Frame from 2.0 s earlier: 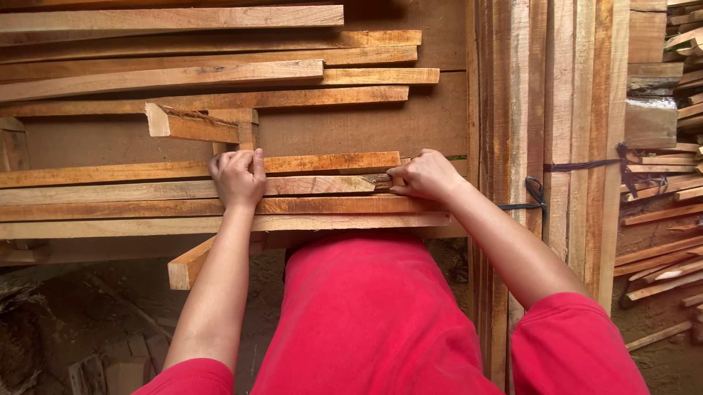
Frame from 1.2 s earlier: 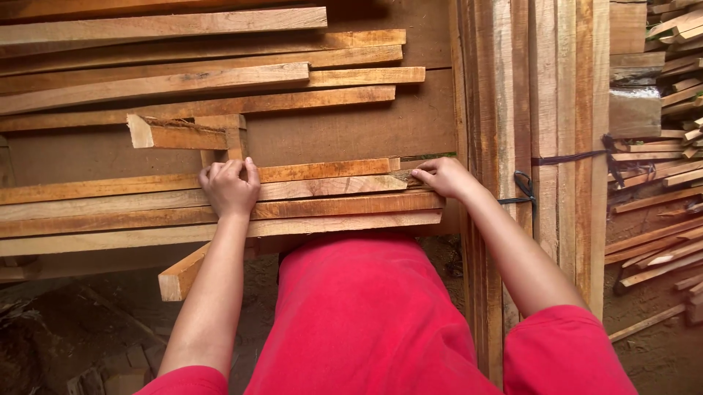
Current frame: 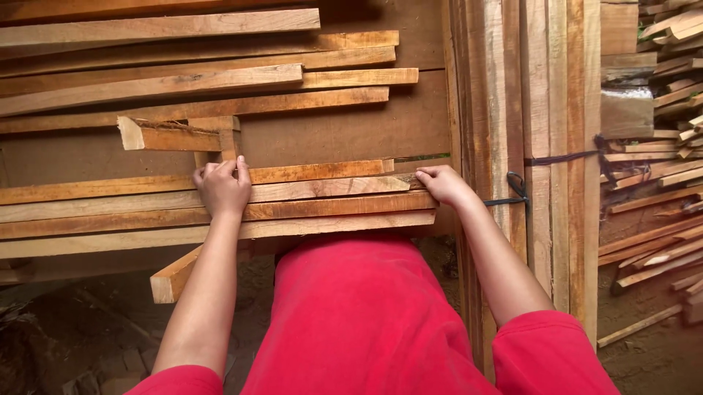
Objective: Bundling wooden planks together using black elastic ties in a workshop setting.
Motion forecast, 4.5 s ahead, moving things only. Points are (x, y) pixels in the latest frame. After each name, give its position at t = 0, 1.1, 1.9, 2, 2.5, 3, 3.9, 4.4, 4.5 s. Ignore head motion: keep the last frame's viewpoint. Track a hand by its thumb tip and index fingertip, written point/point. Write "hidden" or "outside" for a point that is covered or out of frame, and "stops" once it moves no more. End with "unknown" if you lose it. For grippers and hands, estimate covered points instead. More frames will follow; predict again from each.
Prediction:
left hand: (239, 160)/(243, 171) (242, 159)/(244, 169) (239, 166)/(242, 173) (252, 174)/(249, 174) (277, 190)/(256, 172) (268, 181)/(254, 175) (257, 173)/(251, 173) stops
right hand: (418, 176)/(416, 172) (411, 181)/(408, 171) (399, 169)/(400, 160) (387, 155)/(387, 149) (336, 176)/(337, 171) (337, 183)/(339, 176) (318, 174)/(328, 173) (374, 171)/(372, 168) (376, 172)/(375, 168)

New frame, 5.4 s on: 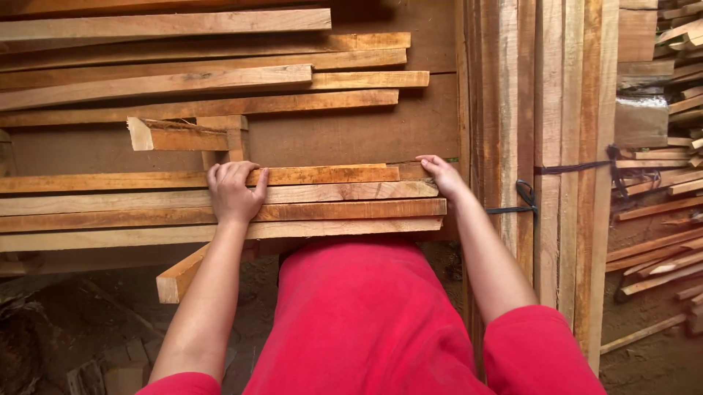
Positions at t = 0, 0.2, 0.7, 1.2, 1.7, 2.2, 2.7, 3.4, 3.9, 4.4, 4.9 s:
right hand: (418, 162)/(414, 158) (448, 154)/(432, 153) (431, 171)/(435, 163) (371, 158)/(383, 169) (385, 163)/(388, 161) (408, 156)/(411, 152) (420, 158)/(422, 155) (412, 158)/(407, 157) (412, 157)/(403, 151) (391, 172)/(392, 162) (401, 164)/(401, 152)

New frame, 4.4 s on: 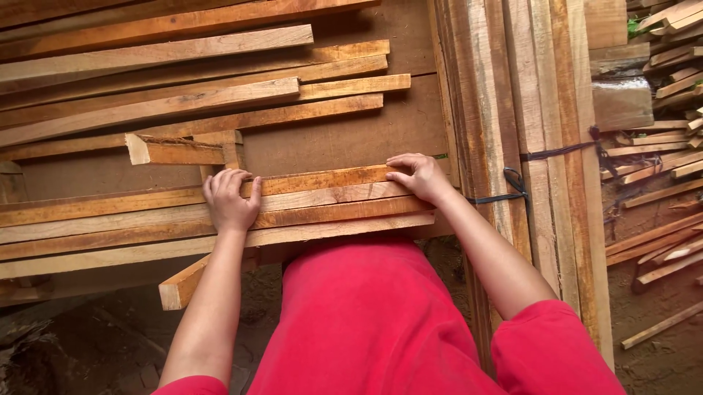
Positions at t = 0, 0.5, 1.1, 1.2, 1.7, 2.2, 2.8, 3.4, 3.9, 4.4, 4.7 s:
right hand: (389, 177)/(390, 167) (399, 169)/(397, 157) (399, 176)/(402, 162) (398, 176)/(399, 159) (425, 149)/(418, 149) (430, 157)/(418, 155) (428, 158)/(428, 165) (431, 155)/(421, 165) (430, 154)/(413, 158) (430, 148)/(423, 159) (422, 153)/(422, 154)

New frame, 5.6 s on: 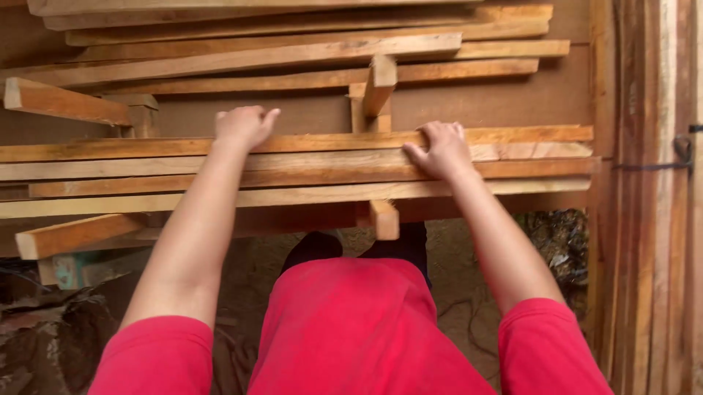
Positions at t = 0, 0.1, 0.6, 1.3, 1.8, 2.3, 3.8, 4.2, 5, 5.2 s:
bunch of long wooden planks: (283, 170) (281, 173) (231, 184) (225, 176) (220, 164) (219, 180) (204, 180) (227, 179) (235, 160) (225, 155)
left hand: (274, 113)/(264, 120) (248, 128)/(238, 138) (244, 175)/(230, 140) (240, 208)/(242, 168) (246, 202)/(252, 179) (233, 192)/(244, 176) (173, 173)/(213, 193) (159, 187)/(195, 200) (154, 164)/(180, 169) (142, 161)/(176, 170)
right hand: (409, 148)/(421, 134) (403, 148)/(416, 136) (252, 148)/(285, 148) (210, 155)/(259, 158) (213, 161)/(256, 164) (237, 156)/(251, 150) (209, 165)/(229, 145) (300, 199)/(291, 220) (325, 161)/(330, 162) (324, 160)/(324, 168)

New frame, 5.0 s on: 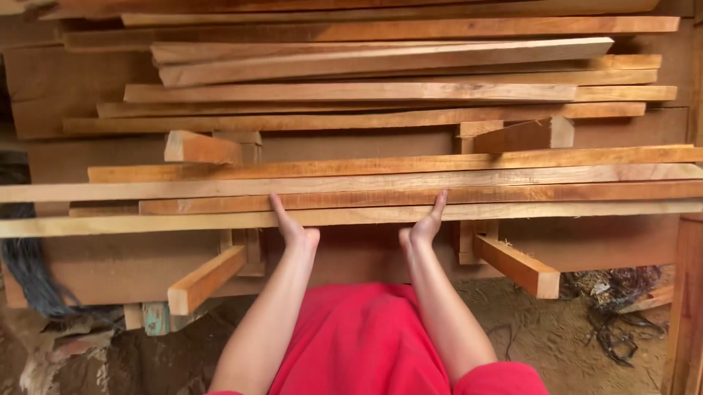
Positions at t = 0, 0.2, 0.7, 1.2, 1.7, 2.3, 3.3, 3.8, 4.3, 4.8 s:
bunch of long wooden planks: (346, 192) (338, 187) (339, 196) (340, 192) (335, 190) (333, 192) (337, 189) (342, 191) (322, 191) (320, 191)
left hand: (269, 197)/(279, 199) (262, 195)/(277, 200) (323, 208)/(302, 191) (328, 221)/(326, 176) (325, 216)/(327, 175) (322, 215)/(328, 178) (331, 216)/(335, 182) (346, 229)/(348, 231) (325, 190)/(330, 189) (323, 189)/(328, 188)
right hand: (445, 195)/(434, 193) (448, 194)/(427, 197) (362, 198)/(385, 157) (340, 165)/(375, 168) (340, 209)/(354, 151) (345, 225)/(356, 161) (351, 205)/(354, 189) (346, 199)/(363, 162) (339, 182)/(353, 168) (331, 168)/(351, 166)

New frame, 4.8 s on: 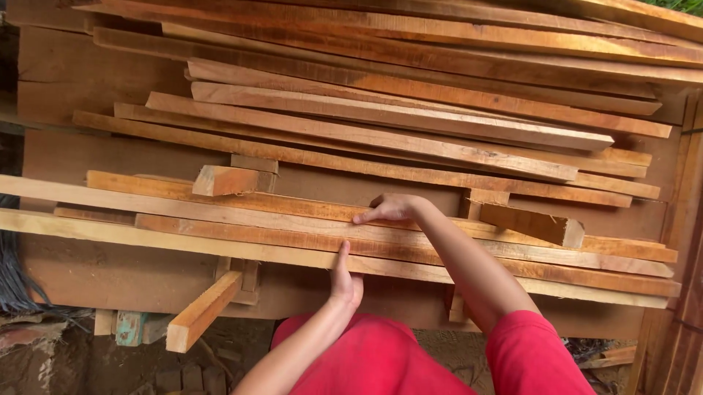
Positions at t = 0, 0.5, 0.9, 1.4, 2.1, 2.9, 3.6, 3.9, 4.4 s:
bunch of long wooden planks: (338, 237) (335, 233) (338, 235) (339, 238) (350, 242) (345, 255) (226, 292) (199, 276) (169, 260)
left hand: (344, 239)/(346, 233) (334, 234)/(335, 229) (329, 237)/(331, 232) (326, 234)/(328, 229) (336, 232)/(339, 251) (364, 235)/(347, 198) (172, 248)/(138, 213) (156, 243)/(143, 207) (26, 265)/(29, 260)
right hand: (355, 219)/(371, 214) (344, 218)/(362, 213) (340, 218)/(359, 214) (338, 219)/(364, 212) (348, 215)/(367, 186) (382, 247)/(411, 213) (187, 255)/(200, 203) (161, 250)/(171, 186) (36, 276)/(36, 255)

